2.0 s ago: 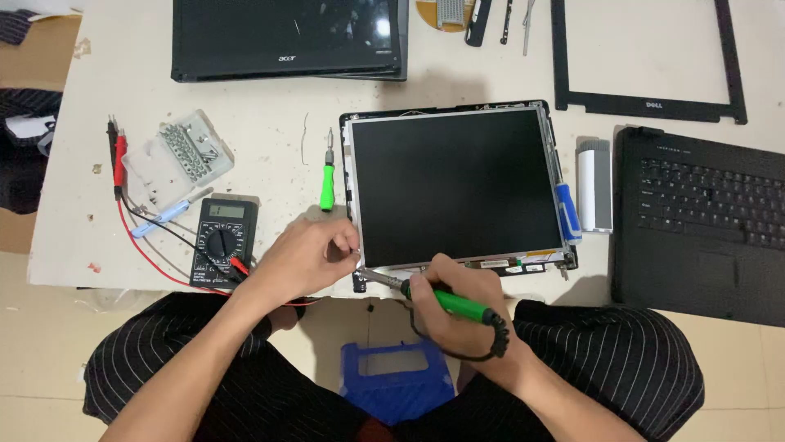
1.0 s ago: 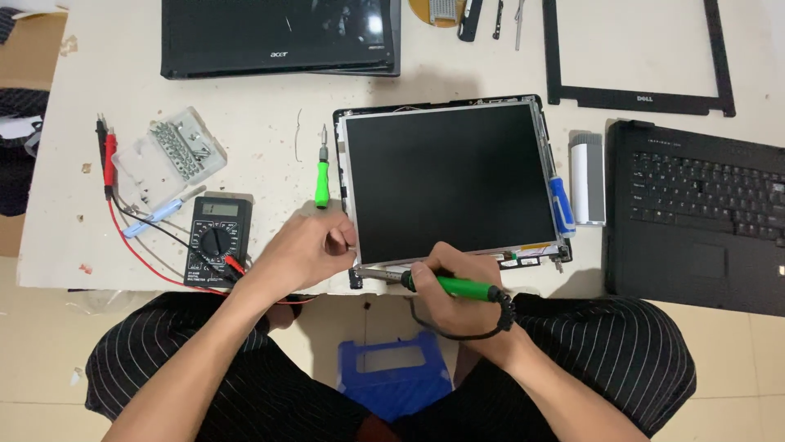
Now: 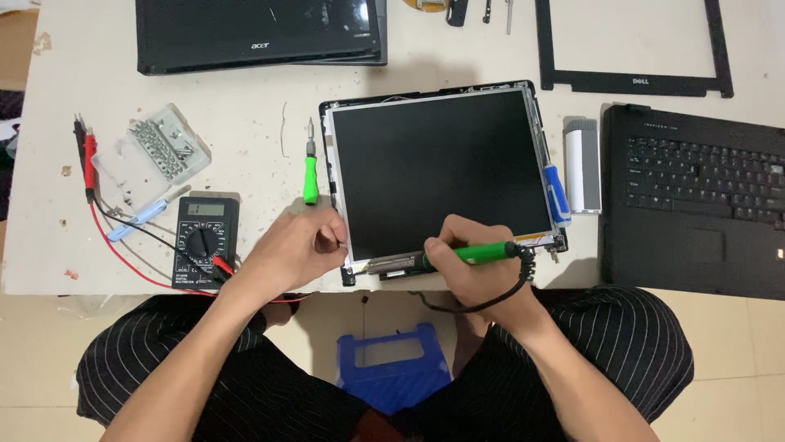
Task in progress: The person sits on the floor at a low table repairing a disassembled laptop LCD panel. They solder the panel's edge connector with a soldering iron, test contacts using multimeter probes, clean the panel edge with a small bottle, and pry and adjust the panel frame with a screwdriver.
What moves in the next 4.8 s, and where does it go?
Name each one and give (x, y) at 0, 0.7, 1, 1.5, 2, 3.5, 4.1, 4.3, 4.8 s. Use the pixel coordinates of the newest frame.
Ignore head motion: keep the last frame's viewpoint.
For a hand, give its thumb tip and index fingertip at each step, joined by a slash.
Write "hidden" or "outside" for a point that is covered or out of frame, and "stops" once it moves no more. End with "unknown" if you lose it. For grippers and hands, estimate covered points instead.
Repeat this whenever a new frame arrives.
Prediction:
green-handled soldering iron: (439, 258) (465, 250) (472, 250) (476, 267) (367, 349) (41, 201) (46, 194) (47, 197) (48, 205)
red multimeter probe: (90, 161) (90, 161) (90, 161) (90, 161) (90, 161) (90, 161) (90, 161) (32, 153) (370, 316)
black multimeter probe: (81, 145) (81, 145) (81, 145) (81, 145) (81, 145) (81, 145) (81, 145) (48, 150) hidden
left hand: (348, 254)/(341, 244) (342, 252)/(345, 247) (362, 293)/(370, 286) (368, 278)/(370, 269) (327, 290)/(384, 292) (55, 195)/(29, 175) (91, 196)/(98, 200) (38, 197)/(53, 203) (349, 381)/(354, 393)
right hand: (431, 234)/(448, 267) (459, 228)/(474, 259) (470, 224)/(480, 260) (464, 246)/(480, 277) (332, 329)/(385, 379) (337, 397)/(322, 382) (342, 379)/(328, 374) (344, 374)/(325, 370) (366, 339)/(346, 322)

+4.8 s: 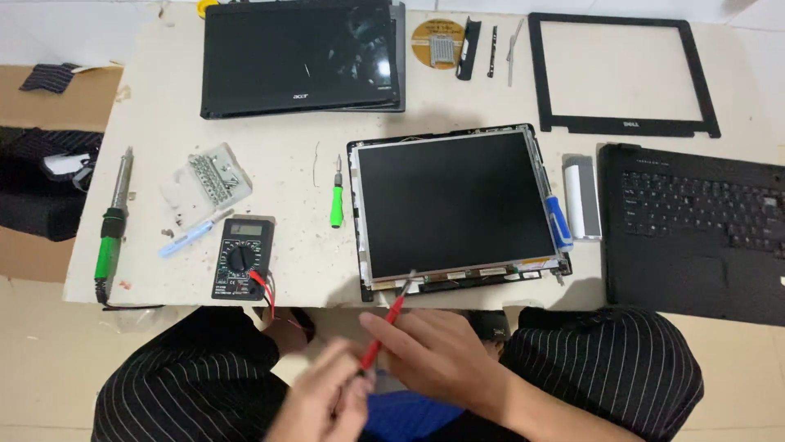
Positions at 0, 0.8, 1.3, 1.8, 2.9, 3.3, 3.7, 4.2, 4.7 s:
red multimeter probe: (386, 322) (400, 333) (452, 262) (453, 258) (388, 223) (331, 140) (335, 130) (347, 129) (333, 127)
black multimeter probe: hidden hidden (556, 252) (557, 267) (521, 249) (535, 188) (494, 129) (482, 117) (484, 117)
left hand: (366, 380)/(371, 393) (377, 355)/(396, 349) (449, 255)/(448, 259) (447, 246)/(446, 257) (364, 199)/(376, 213) (294, 126)/(325, 131) (318, 118)/(333, 129) (334, 120)/(346, 126) (316, 119)/(329, 130)
right hand: (383, 339)/(366, 319) (456, 358)/(433, 321) (535, 251)/(534, 243) (548, 260)/(541, 269) (521, 250)/(516, 244) (529, 180)/(512, 188) (478, 127)/(479, 126) (471, 108)/(472, 118) (469, 109)/(472, 117)

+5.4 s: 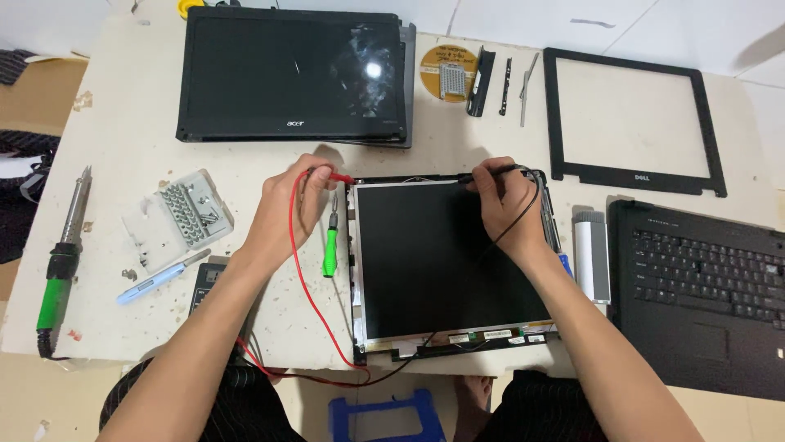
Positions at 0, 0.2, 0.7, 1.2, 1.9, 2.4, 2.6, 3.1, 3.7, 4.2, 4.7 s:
red multimeter probe: (337, 177) (340, 177) (344, 171) (348, 169) (348, 170) (345, 167) (344, 166) (344, 167) (346, 167) (410, 288) (482, 372)
black multimeter probe: (491, 172) (495, 171) (482, 173) (453, 158) (441, 163) (396, 156) (389, 164) (388, 165) (408, 167) (588, 290) (594, 260)
left hand: (324, 167)/(335, 176) (330, 170)/(339, 176) (352, 175)/(353, 171) (356, 182)/(356, 179) (355, 181)/(356, 179) (354, 177)/(345, 178) (354, 176)/(345, 176) (356, 176)/(349, 174) (358, 178)/(348, 181) (430, 292)/(417, 292) (477, 366)/(464, 362)
right hand: (479, 166)/(479, 175) (484, 164)/(485, 171) (465, 170)/(470, 174) (439, 153)/(443, 163) (421, 163)/(430, 164) (386, 145)/(387, 155) (378, 154)/(380, 162) (374, 157)/(379, 161) (389, 161)/(399, 167) (571, 285)/(575, 281) (564, 283)/(575, 281)

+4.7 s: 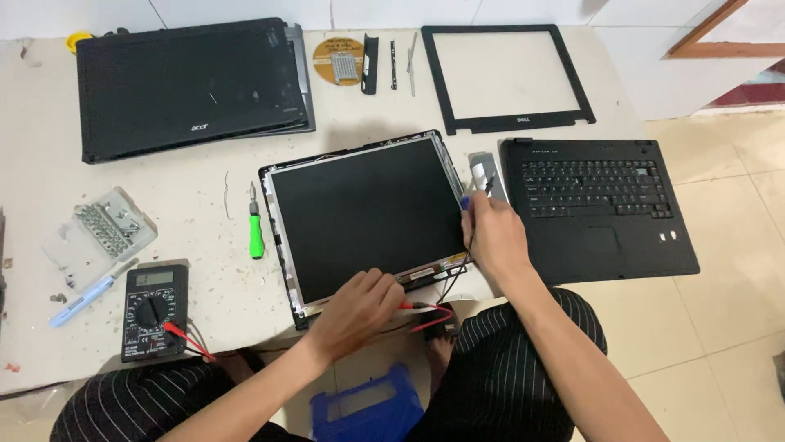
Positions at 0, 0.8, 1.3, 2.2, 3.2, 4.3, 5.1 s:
red multimeter probe: (407, 306) (352, 300) (369, 251) (409, 259) (420, 262) (249, 248) (260, 225)
black multimeter probe: (487, 192) (508, 202) (484, 250) (489, 263) (489, 266) (476, 245) (474, 241)
laptop LCD panel in its open frame: (367, 222) (354, 214) (359, 210) (359, 210) (359, 210) (354, 212) (352, 212)
left hand: (402, 301)/(391, 301) (329, 294)/(341, 303) (389, 251)/(400, 243) (426, 256)/(427, 254) (442, 264)/(442, 260) (263, 236)/(270, 242) (272, 222)/(273, 231)
right hand: (469, 218)/(477, 214) (493, 203)/(485, 218) (482, 240)/(473, 231) (483, 237)/(470, 258) (482, 241)/(469, 260) (457, 248)/(462, 245) (466, 249)/(461, 246)

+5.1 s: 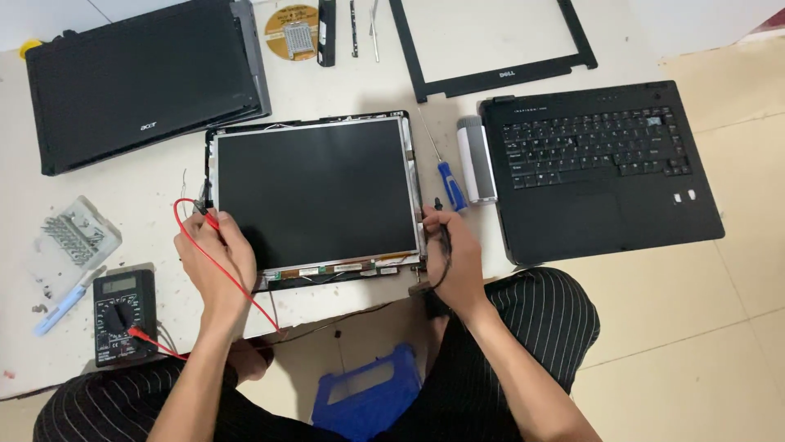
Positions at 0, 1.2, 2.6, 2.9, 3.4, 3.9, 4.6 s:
red multimeter probe: (213, 222) (275, 300) (184, 281) (183, 271) (195, 275) (207, 254) (213, 263)
black multimeter probe: (442, 221) (328, 329) (142, 242) (127, 259) (95, 256) (131, 301) (125, 317)
left hand: (224, 218)/(231, 226) (282, 352)/(271, 291) (110, 265)/(151, 272) (100, 283)/(136, 291) (80, 305)/(112, 279) (139, 307)/(134, 291) (135, 311)/(138, 299)
right hand: (433, 231)/(426, 227) (299, 367)/(304, 319) (305, 265)/(297, 258) (180, 295)/(212, 295) (186, 300)/(194, 300) (202, 261)/(194, 258) (214, 266)/(204, 265)

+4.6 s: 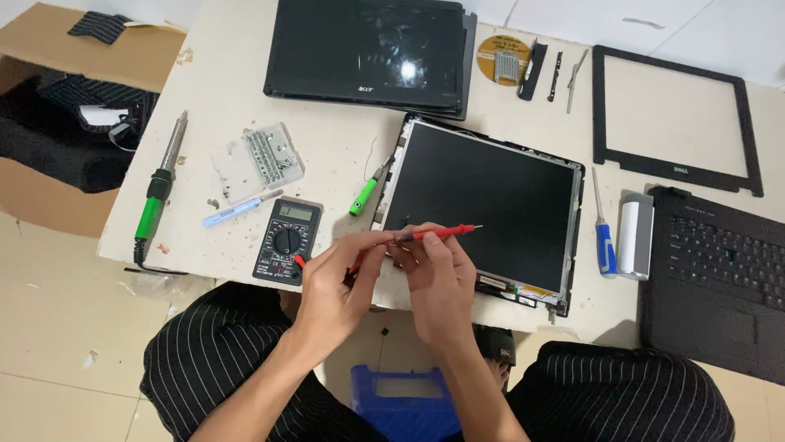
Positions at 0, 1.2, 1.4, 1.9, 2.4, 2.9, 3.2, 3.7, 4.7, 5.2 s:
red multimeter probe: (439, 232) (437, 230) (451, 227) (439, 236) (415, 222) (325, 132) (320, 129) (349, 141) (360, 141) (360, 141)
black multimeter probe: (374, 249) (386, 245) (404, 238) (389, 246) (379, 192) (370, 145) (364, 145) (372, 150) (388, 151) (388, 151)
small white and grey cleaning bottle: (634, 236) (634, 236) (634, 236) (634, 236) (634, 236) (634, 236) (634, 236) (634, 236) (631, 207) (622, 178)
left hand: (382, 247)/(394, 238) (387, 248)/(371, 230) (388, 246)/(393, 237) (394, 247)/(388, 243) (397, 251)/(392, 234) (328, 146)/(320, 138) (313, 147)/(305, 126) (343, 160)/(338, 136) (420, 223)/(414, 196) (465, 267)/(465, 233)
right hand: (431, 235)/(415, 229) (413, 236)/(407, 231) (429, 233)/(422, 226) (417, 240)/(412, 235) (393, 241)/(393, 235) (479, 235)/(475, 204) (575, 230)/(574, 210) (711, 259)/(699, 246) (611, 223)/(640, 217) (615, 183)/(635, 170)

